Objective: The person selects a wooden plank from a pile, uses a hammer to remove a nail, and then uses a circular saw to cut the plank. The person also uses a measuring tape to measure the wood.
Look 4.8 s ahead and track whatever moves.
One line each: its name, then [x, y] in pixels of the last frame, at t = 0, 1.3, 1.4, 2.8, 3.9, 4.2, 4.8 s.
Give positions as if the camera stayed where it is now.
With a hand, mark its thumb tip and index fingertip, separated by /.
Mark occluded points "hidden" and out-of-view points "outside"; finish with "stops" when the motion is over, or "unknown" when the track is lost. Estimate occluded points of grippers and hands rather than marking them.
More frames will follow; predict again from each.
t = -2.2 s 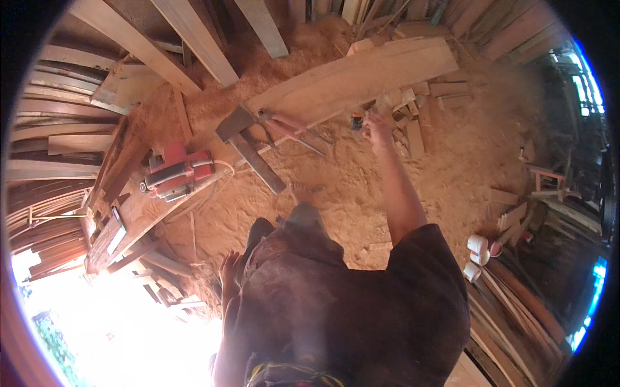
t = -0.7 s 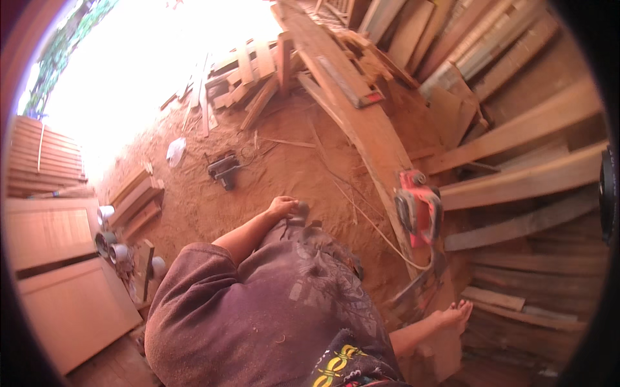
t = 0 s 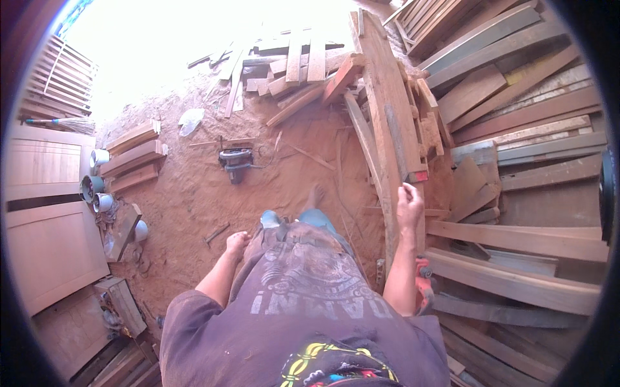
dusty plank with grey-blue paint: [294, 56] [294, 56] [294, 56] [280, 53] [234, 76] [241, 92] [241, 92]
wide pale bare wood plank: [317, 54] [317, 54] [317, 54] [317, 54] [317, 54] [313, 54] [292, 32]
left hand: [246, 231]/[248, 232] [281, 113]/[279, 117] [282, 109]/[280, 112] [271, 79]/[260, 83] [243, 97]/[227, 99] [319, 92]/[297, 93] [274, 53]/[293, 57]
right hand: [401, 187]/[404, 183] [372, 58]/[384, 52] [370, 57]/[382, 51] [378, 51]/[392, 50] [377, 53]/[390, 48] [378, 52]/[394, 51] [381, 53]/[394, 54]

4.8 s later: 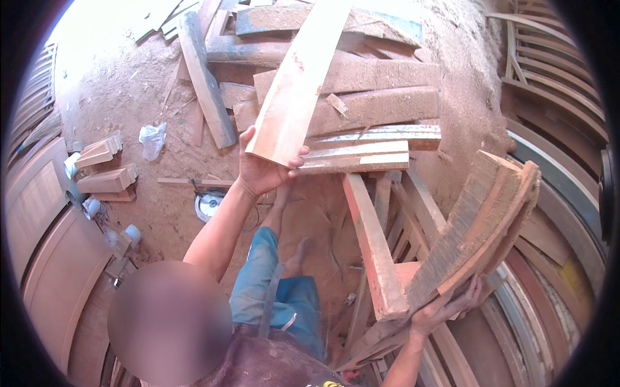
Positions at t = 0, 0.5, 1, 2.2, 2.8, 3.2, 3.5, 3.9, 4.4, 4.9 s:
wide pale bare wood plank: [298, 82] [233, 70] [267, 22] hidden hidden hidden hidden hidden hidden hidden
circular saw with wooden guide: [208, 205] [208, 205] [208, 205] [208, 205] [220, 198] [219, 215] [229, 228] [235, 229] [238, 236] [238, 236]
white grooved wooden beam: [339, 160] [339, 160] [339, 160] [339, 160] [339, 160] [339, 160] [339, 160] [339, 160] [336, 156] [292, 180]
left hand: [251, 128]/[300, 129] [203, 151]/[243, 140] [276, 59]/[262, 39] [234, 233]/[220, 230] [217, 205]/[214, 211] [217, 223]/[214, 224] [226, 238]/[221, 239] [235, 234]/[220, 237] [304, 174]/[297, 152] [255, 209]/[247, 198]
right hand: [452, 289]/[476, 276] [450, 283]/[474, 271] [450, 289]/[477, 277] [471, 269]/[493, 251] [491, 274]/[510, 256] [493, 280]/[511, 262] [489, 288]/[506, 270] [483, 291]/[502, 276] [472, 303]/[500, 299] [463, 291]/[483, 276]

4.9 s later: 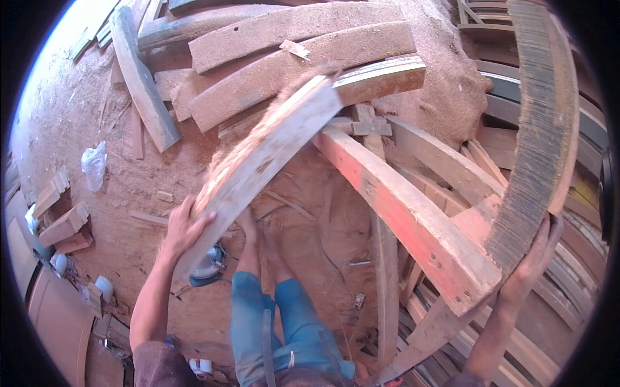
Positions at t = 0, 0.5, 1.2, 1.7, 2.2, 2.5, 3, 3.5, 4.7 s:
white grooved wooden beam: [254, 164] [119, 141] [102, 146] stops
thick white painted beam: [358, 82] [358, 82] [325, 92] [285, 130] [180, 240] [131, 231] [110, 109] [123, 128] [123, 128]
dusty plank with maroon painted face: [300, 68] [300, 68] [300, 68] [300, 68] [300, 68] [300, 68] [300, 68] [307, 75] [207, 211]
left hand: [213, 214]/[201, 203] [119, 183]/[107, 180] [273, 131]/[264, 115] [257, 175]/[251, 153] [176, 301]/[162, 280] [147, 294]/[141, 278] [198, 141]/[166, 97] [255, 141]/[243, 96] [211, 270]/[234, 246]
right hand: [541, 230]/[550, 203] [542, 227]/[547, 203] [524, 267]/[553, 245] [523, 236]/[551, 213] [540, 215]/[549, 191] [539, 214]/[547, 189] [535, 234]/[548, 209] [504, 270]/[537, 246] [535, 198]/[543, 176]

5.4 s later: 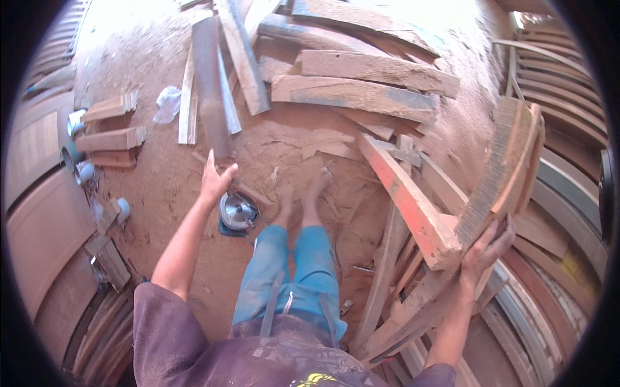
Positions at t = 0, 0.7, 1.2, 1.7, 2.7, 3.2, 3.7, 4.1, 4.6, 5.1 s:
weathered plank with maroon edge and nail: [380, 70] [380, 70] [383, 68] [380, 68] [396, 96] [413, 158] [520, 280] [454, 340] [425, 360] [417, 354]
left hand: [234, 167]/[209, 151] [302, 107]/[285, 79] [318, 75]/[317, 53] [319, 81]/[323, 63] [330, 153]/[307, 142] [315, 267]/[286, 224] [365, 363]/[370, 326] outside/[380, 383] [316, 383]/[353, 383] [313, 385]/[350, 385]
right hand: [496, 223]/[509, 214] [487, 230]/[503, 225] [365, 153]/[372, 154] [317, 163]/[320, 169] [492, 227]/[507, 221] [478, 217]/[502, 211] [456, 287]/[437, 264] [429, 293]/[433, 293] [407, 324]/[403, 319] [409, 324]/[401, 317]

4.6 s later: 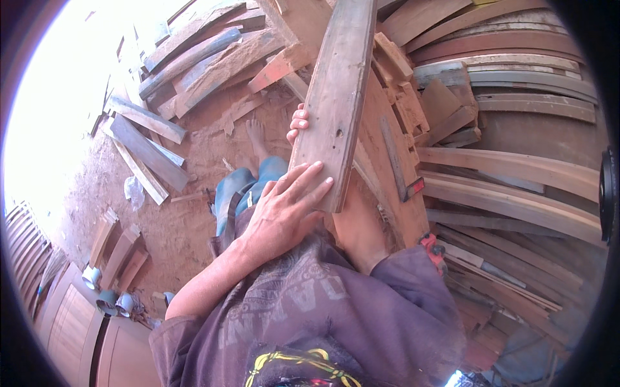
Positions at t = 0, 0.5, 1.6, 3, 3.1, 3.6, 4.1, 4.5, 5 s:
weathered plank with maroon edge and nail: [337, 97] [333, 102] [333, 104] [367, 114] [365, 114] [370, 110] [373, 105] [372, 106] [366, 104]
metal try square with red handle: [396, 164] [396, 164] [396, 164] [396, 187] [396, 186] [398, 181] [401, 166] [390, 168] [395, 175]
left hand: [316, 219]/[331, 181] [316, 223]/[329, 183] [337, 191]/[319, 168] [379, 185]/[360, 188] [380, 185]/[361, 188] [386, 184]/[366, 185] stops
right hand: [326, 110]/[304, 104] [330, 110]/[306, 107] [358, 147]/[369, 133] [410, 212]/[412, 215] [410, 210]/[412, 213] [411, 206]/[414, 206] [412, 173]/[414, 175] [400, 190]/[400, 184] [408, 194]/[409, 191]

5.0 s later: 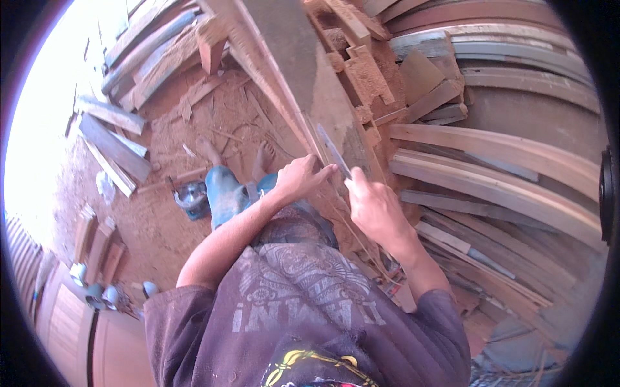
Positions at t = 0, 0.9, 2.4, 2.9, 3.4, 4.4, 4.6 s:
metal try square with red handle: [338, 158] [391, 157] [374, 212] stops
wide chisel with frayed wooden handle: hidden hidden [389, 76] [370, 67] [397, 191] [379, 171] [378, 169]
left hand: [335, 167]/[314, 167] [295, 149]/[284, 154] [388, 88]/[393, 54] [423, 88]/[414, 65] [422, 210]/[430, 196] [415, 192]/[415, 174] [412, 193]/[411, 175]
right hand: [355, 182]/[358, 177] [378, 163]/[389, 157] [385, 227]/[385, 226] [385, 230]/[382, 233] [418, 269]/[410, 272] [444, 287]/[437, 290] [436, 281]/[434, 282]

